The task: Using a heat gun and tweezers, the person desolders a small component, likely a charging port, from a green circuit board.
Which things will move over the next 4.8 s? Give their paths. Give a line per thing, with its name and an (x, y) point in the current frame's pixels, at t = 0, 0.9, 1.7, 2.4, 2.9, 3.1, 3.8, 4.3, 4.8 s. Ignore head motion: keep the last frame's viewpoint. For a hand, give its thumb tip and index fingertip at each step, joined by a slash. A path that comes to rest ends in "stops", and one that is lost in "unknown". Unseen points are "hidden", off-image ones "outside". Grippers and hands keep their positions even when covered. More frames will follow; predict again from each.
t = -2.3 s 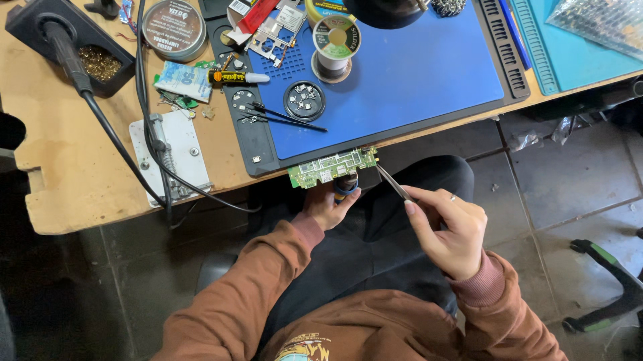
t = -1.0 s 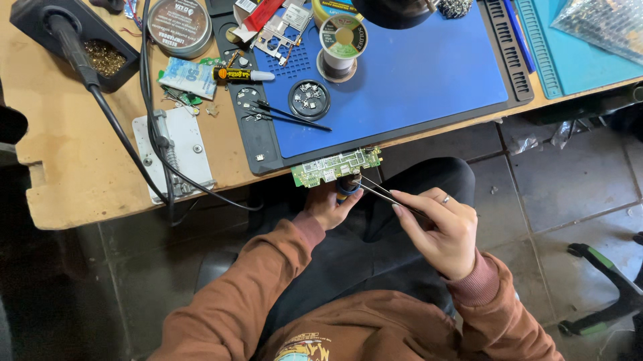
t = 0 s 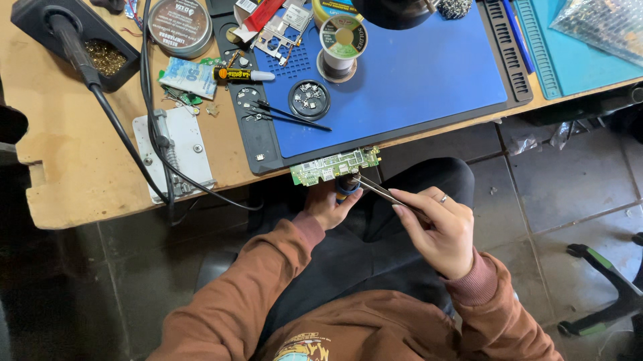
silver metal tweezers: (388, 196) (387, 193) (387, 192) (387, 193) (391, 190) (432, 167) (443, 153) (432, 156) (414, 161)
right hand: (399, 204)/(393, 193) (398, 201)/(393, 190) (400, 202)/(393, 189) (398, 203)/(393, 191) (404, 201)/(399, 189) (447, 195)/(441, 169) (440, 160)/(434, 170) (431, 163)/(429, 175) (421, 165)/(427, 180)

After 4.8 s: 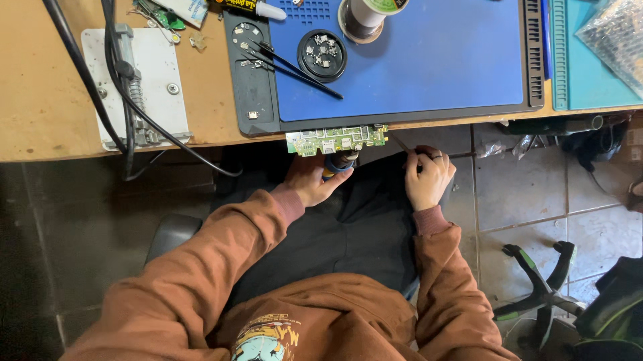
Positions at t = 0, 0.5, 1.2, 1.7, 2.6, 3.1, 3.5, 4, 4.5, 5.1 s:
silver metal tweezers: (405, 147) (405, 146) (405, 146) (404, 146) (404, 147) (404, 146) (405, 147) (405, 147) (404, 147) (418, 143)
right hand: (411, 153)/(414, 169) (412, 152)/(412, 170) (412, 152)/(411, 170) (412, 152)/(410, 170) (411, 151)/(411, 170) (411, 152)/(411, 170) (410, 151)/(412, 169) (411, 151)/(410, 169) (411, 151)/(410, 170) (427, 152)/(411, 160)

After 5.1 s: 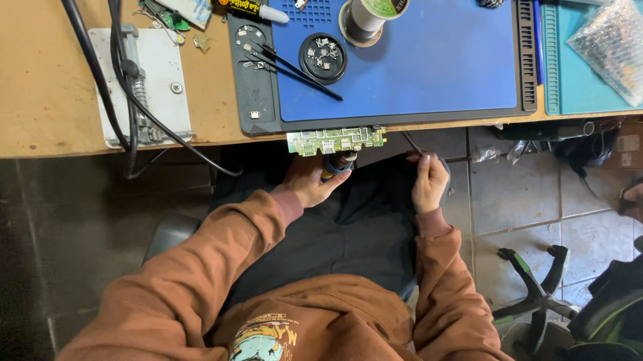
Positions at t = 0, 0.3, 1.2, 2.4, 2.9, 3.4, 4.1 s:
silver metal tweezers: (415, 146) (414, 164) (503, 181) (381, 199) (380, 193) stops
right hand: (424, 155)/(408, 163) (433, 169)/(415, 184) (487, 198)/(490, 166) (392, 219)/(372, 208) (390, 214)/(369, 203) stops

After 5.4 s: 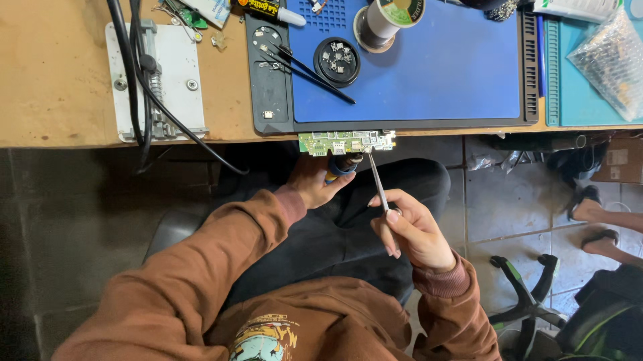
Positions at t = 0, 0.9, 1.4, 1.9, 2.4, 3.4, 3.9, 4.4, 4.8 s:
silver metal tweezers: (382, 196) (385, 196) (384, 195) (386, 192) (387, 193) (513, 144) outside outside outside
left hand: (354, 171)/(331, 176) (353, 172)/(330, 178) (354, 172)/(332, 172) (355, 174)/(340, 160) (356, 174)/(343, 156) (355, 171)/(348, 149) (355, 171)/(345, 164) stops
right hand: (390, 214)/(371, 200) (395, 215)/(374, 202) (396, 212)/(373, 198) (396, 208)/(374, 193) (398, 210)/(376, 198) (454, 187)/(486, 192) outside outside outside

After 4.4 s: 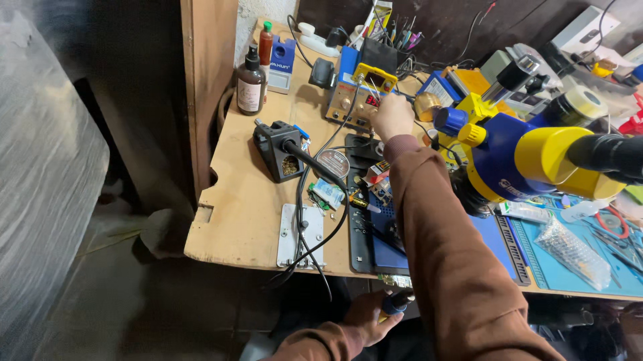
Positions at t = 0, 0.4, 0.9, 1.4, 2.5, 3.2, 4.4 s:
silver metal tweezers: (375, 91) (375, 95) (375, 96) (379, 94) (380, 95) (374, 135) (425, 360)
right hand: (373, 113)/(383, 116) (376, 111)/(381, 116) (375, 114)/(377, 114) (376, 109)/(381, 121) (368, 108)/(377, 122) (371, 152)/(392, 166) (416, 357)/outside

